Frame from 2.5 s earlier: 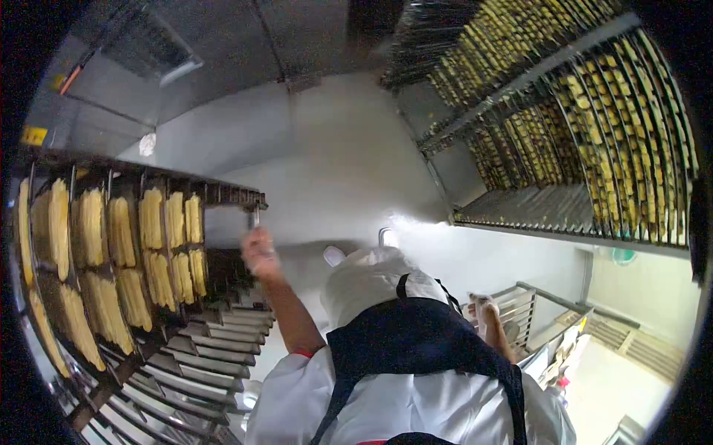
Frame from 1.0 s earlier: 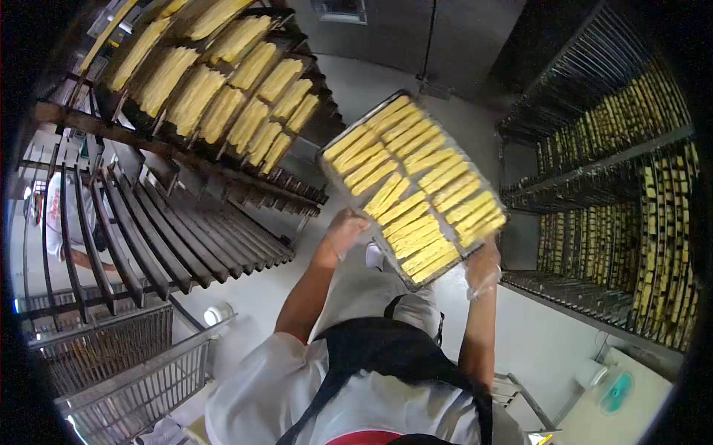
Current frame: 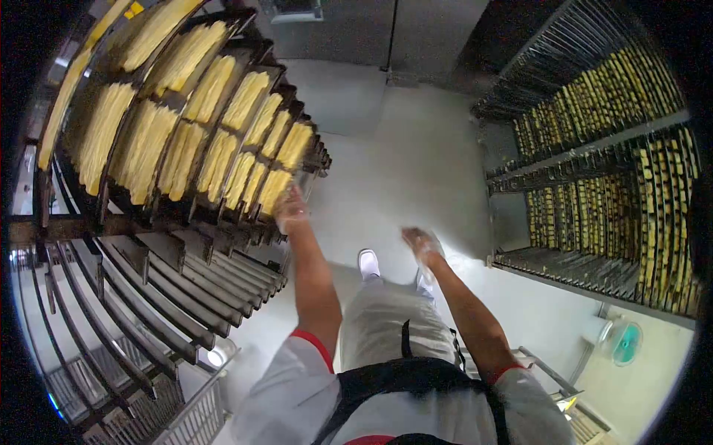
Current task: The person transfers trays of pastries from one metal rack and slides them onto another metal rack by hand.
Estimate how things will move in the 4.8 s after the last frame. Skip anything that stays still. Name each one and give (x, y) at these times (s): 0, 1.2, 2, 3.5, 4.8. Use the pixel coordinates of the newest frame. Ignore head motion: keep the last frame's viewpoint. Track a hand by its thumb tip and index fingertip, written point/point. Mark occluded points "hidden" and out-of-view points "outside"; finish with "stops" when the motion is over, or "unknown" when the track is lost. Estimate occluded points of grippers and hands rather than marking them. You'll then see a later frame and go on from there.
metal tray of yellow pastry sticks: (284, 169) (285, 150) stops
metal tray of yellow pastry sticks: hidden (629, 232) (345, 192) (299, 159) (299, 159)
left hand: (272, 198)/(281, 188) (586, 230)/(594, 218) (314, 242)/(323, 233) (502, 254)/(503, 247) (367, 348)/(367, 344)
right hand: (405, 240)/(404, 232) (638, 302)/(627, 285) (417, 188)/(407, 189) (514, 313)/(515, 304) (446, 295)/(440, 285)

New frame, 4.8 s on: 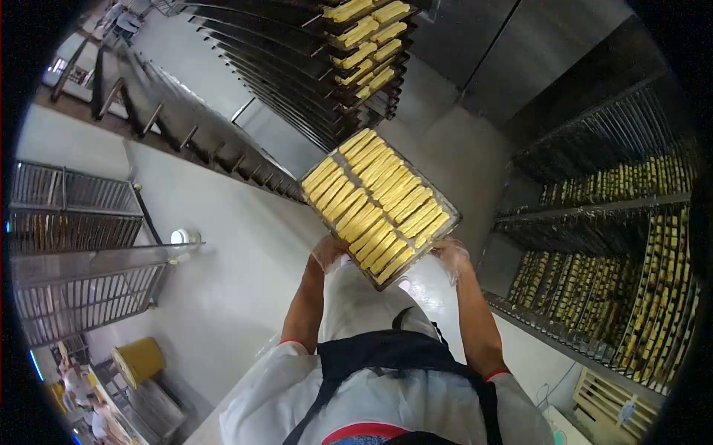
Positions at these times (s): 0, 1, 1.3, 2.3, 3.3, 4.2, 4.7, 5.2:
metal tray of yellow pastry sticks: (379, 208) (283, 139) (292, 125) stops
metal tray of yellow pastry sticks: hidden hidden hidden (580, 239) (246, 22) outside stops
metal tray of yellow pastry sticks: hidden hidden hidden hidden hidden (647, 320) (609, 260) (513, 157)
left hand: (345, 250)/(347, 248) (311, 181)/(316, 172) (417, 204)/(425, 206) (558, 310)/(563, 285) (248, 69)/(253, 51) (630, 321)/(633, 318) (589, 323)/(601, 298) (527, 380)/(539, 329)
right hand: (435, 241)/(434, 232) (435, 263)/(431, 264) (467, 315)/(464, 313) (594, 350)/(592, 326) (469, 185)/(456, 193) (592, 390)/(589, 379) (603, 363)/(605, 340) (619, 279)/(614, 254)

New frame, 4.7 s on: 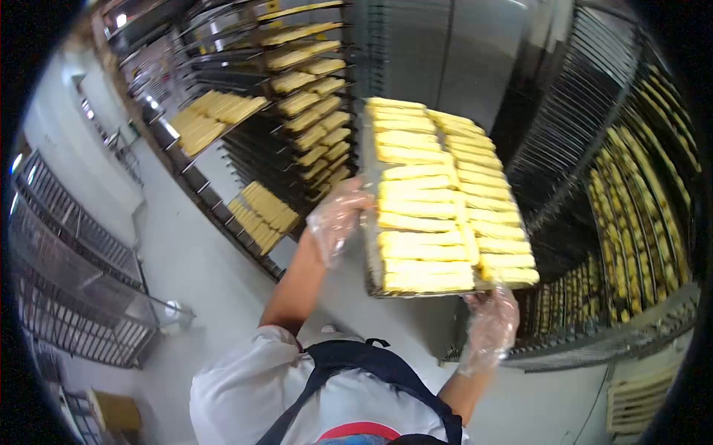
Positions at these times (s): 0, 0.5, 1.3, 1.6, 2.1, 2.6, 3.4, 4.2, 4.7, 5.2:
metal tray of yellow pastry sticks: (448, 200) (357, 179) (384, 139) stops
metal tray of yellow pastry sticks: hidden hidden hidden (618, 261) (600, 255) (556, 225) (366, 77) (395, 81) stops
metal tray of yellow pastry sticks: hidden hidden hidden hidden hidden hidden hidden (642, 266) (592, 232) (456, 88)
left hand: (376, 208)/(382, 192) (300, 224)/(296, 193) (391, 114)/(393, 110) (603, 233)/(602, 236) (565, 229)/(568, 232) (495, 230)/(498, 227) (362, 92)/(365, 92) (632, 270)/(631, 261) (562, 223)/(567, 218) (402, 120)/(397, 95)
right hand: (502, 288)/(495, 270) (443, 196)/(429, 184) (508, 343)/(501, 342) (541, 317)/(536, 316) (623, 320)/(617, 311) (579, 251)/(572, 234) (520, 280)/(517, 288) (624, 324)/(618, 320) (619, 280)/(615, 274) (570, 129)/(554, 122)

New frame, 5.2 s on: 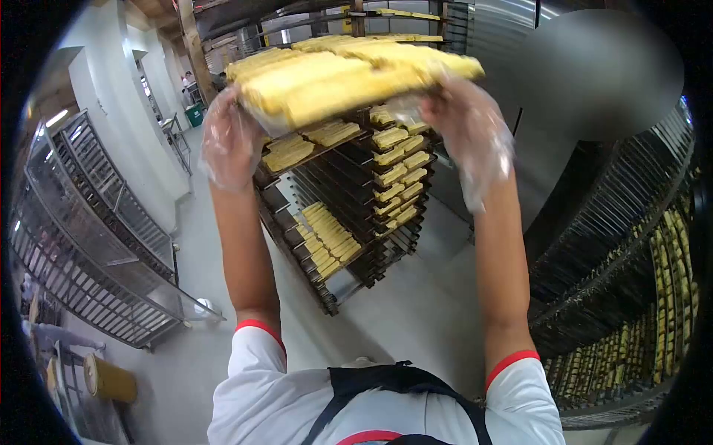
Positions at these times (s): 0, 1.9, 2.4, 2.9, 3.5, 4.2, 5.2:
metal tray of yellow pastry sticks: (351, 78) hidden hidden (305, 55) stops
metal tray of yellow pastry sticks: hidden hidden (525, 67) (287, 5) (439, 3) stops

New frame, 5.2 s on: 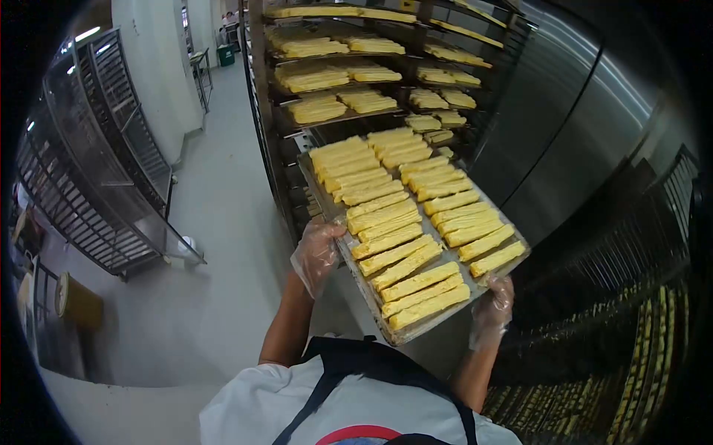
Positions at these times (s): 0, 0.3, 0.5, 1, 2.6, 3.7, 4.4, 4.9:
metal tray of yellow pastry sticks: (410, 226) (359, 182) (343, 154) (351, 148) (351, 148) (351, 148) hidden hidden
metal tray of yellow pastry sticks: hidden hidden hidden hidden (537, 268) (336, 165) stops
left hand: (341, 226)/(346, 212) (305, 197)/(315, 187) (335, 200)/(346, 190) (448, 189)/(460, 189) (471, 253)/(479, 247) (332, 179)/(340, 177) unknown
right hand: (493, 279)/(492, 257) (426, 221)/(422, 216) (388, 184)/(386, 182) (470, 376)/(468, 374) (582, 350)/(585, 335) (438, 306)/(437, 304) (526, 426)/(523, 422) unknown

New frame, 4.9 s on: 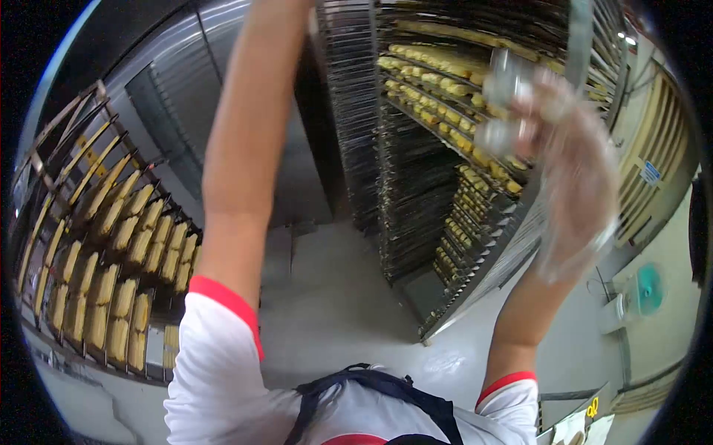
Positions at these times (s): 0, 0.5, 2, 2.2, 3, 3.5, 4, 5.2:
metal tray of yellow pastry sticks: hidden (225, 232) (155, 334) stops
metal tray of yellow pastry sticks: hidden hidden hidden hidden hidden hidden (204, 323) (164, 339)

